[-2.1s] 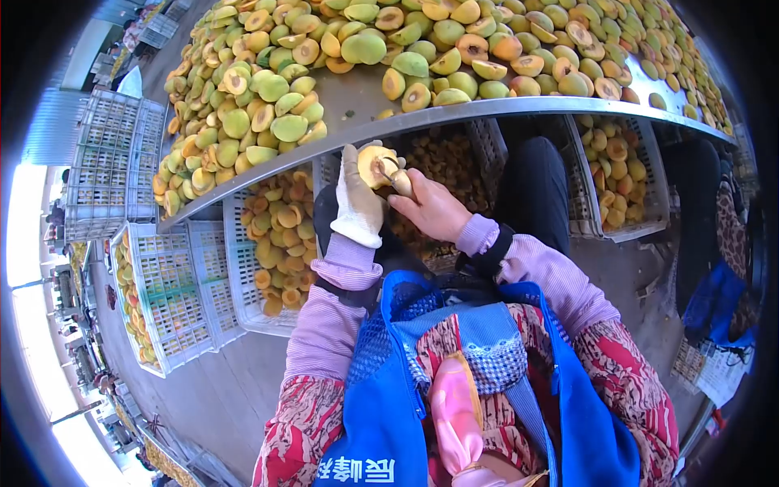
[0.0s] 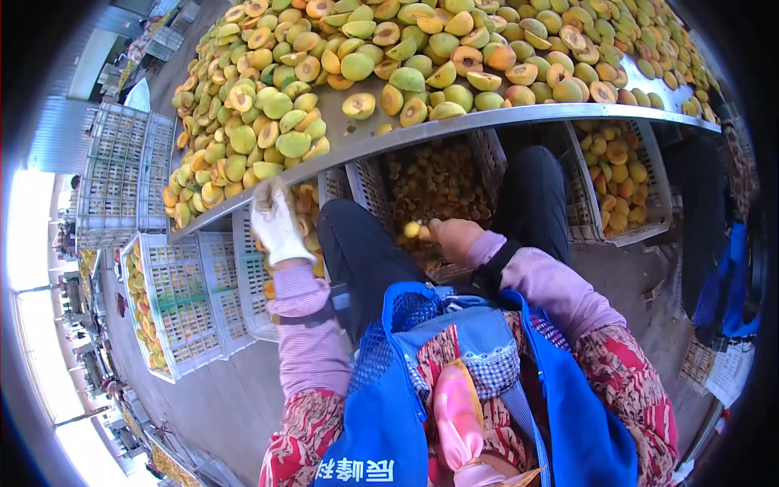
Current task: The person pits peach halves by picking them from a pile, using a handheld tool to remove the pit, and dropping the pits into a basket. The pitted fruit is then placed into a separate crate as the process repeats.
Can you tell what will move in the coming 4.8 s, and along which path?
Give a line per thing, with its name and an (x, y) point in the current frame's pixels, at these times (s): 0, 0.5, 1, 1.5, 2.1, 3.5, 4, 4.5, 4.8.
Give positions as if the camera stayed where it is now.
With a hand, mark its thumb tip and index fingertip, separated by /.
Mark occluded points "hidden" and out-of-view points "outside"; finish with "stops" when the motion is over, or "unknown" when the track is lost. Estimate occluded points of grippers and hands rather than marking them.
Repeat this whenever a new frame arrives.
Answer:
wooden-handled pitting tool: (425, 231) (420, 192) (413, 208) (420, 178) (408, 194) (418, 201) (400, 195) (402, 202) (401, 207)
peach half: (359, 106) (374, 98) (386, 187) (396, 185) (395, 187) (397, 192) (390, 184) (395, 188) (394, 193)
left hand: (275, 182)/(271, 182) (378, 105)/(366, 89) (399, 186)/(389, 177) (377, 180)/(398, 173) (375, 172)/(388, 169) (378, 179)/(393, 171) (366, 171)/(380, 168) (377, 171)/(388, 170) (380, 175)/(386, 173)
right hand: (431, 254)/(431, 241) (423, 211)/(431, 198) (421, 222)/(427, 205) (407, 196)/(411, 191) (404, 212)/(417, 202) (412, 207)/(423, 215) (395, 198)/(400, 205) (397, 212)/(403, 227) (392, 216)/(401, 210)

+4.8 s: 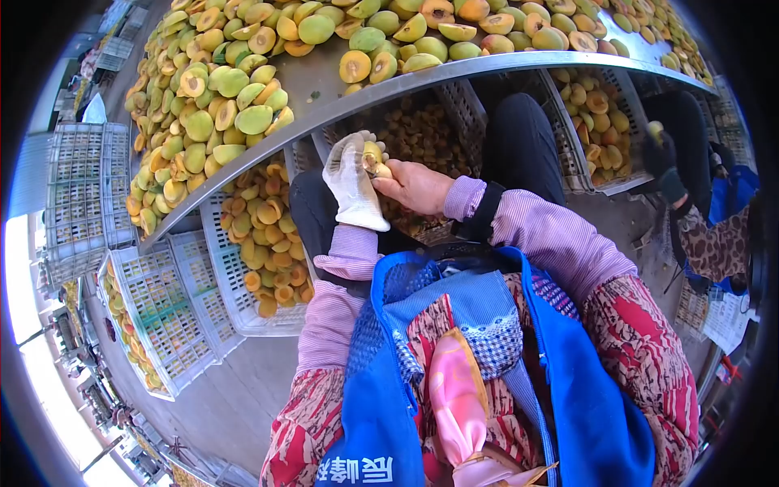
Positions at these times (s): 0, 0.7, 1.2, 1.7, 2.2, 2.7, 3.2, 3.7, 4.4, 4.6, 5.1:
wooden-handled pitting tool: (381, 170) (420, 200) (426, 178) (406, 183) (404, 156) (395, 141) (385, 157) (381, 165) (404, 173) (403, 177) (408, 188)
peach half: (371, 156) (405, 172) (407, 151) hidden hidden hidden hidden hidden hidden hidden hidden
peach half: (354, 67) (354, 67) (354, 67) (354, 67) (361, 66) (364, 135) (369, 149) (367, 153) (384, 154) (382, 156) (370, 159)
left hand: (354, 137)/(360, 135) (403, 161)/(409, 157) (390, 127)/(408, 130) (225, 149)/(201, 156) (361, 61)/(348, 54) (342, 116)/(354, 113) (342, 134)/(363, 130) (330, 131)/(366, 135) (365, 121)/(384, 136) (366, 125)/(382, 139) (339, 135)/(358, 138)
right hand: (373, 181)/(380, 174) (402, 186)/(421, 210) (418, 163)/(431, 193) (401, 194)/(413, 195) (401, 163)/(411, 165) (397, 145)/(397, 163) (381, 166)/(389, 174) (375, 172)/(382, 184) (398, 159)/(408, 186) (398, 163)/(410, 192) (407, 180)/(418, 210)

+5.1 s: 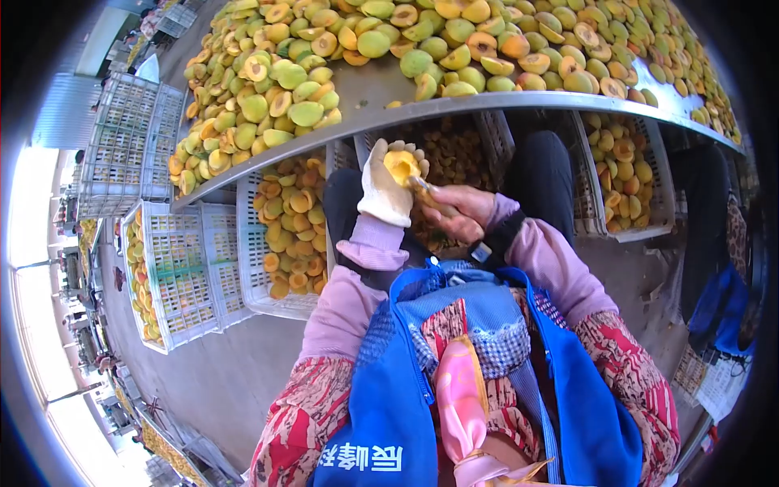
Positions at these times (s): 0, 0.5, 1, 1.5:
wooden-handled pitting tool: (428, 196) (419, 181) (422, 168) (429, 175)
left hand: (378, 141)/(394, 147) (349, 66)/(338, 50) (387, 80)/(385, 65) (495, 52)/(481, 31)
right hand: (429, 190)/(434, 217) (415, 191)/(426, 192) (420, 177)/(428, 179) (427, 182)/(437, 185)

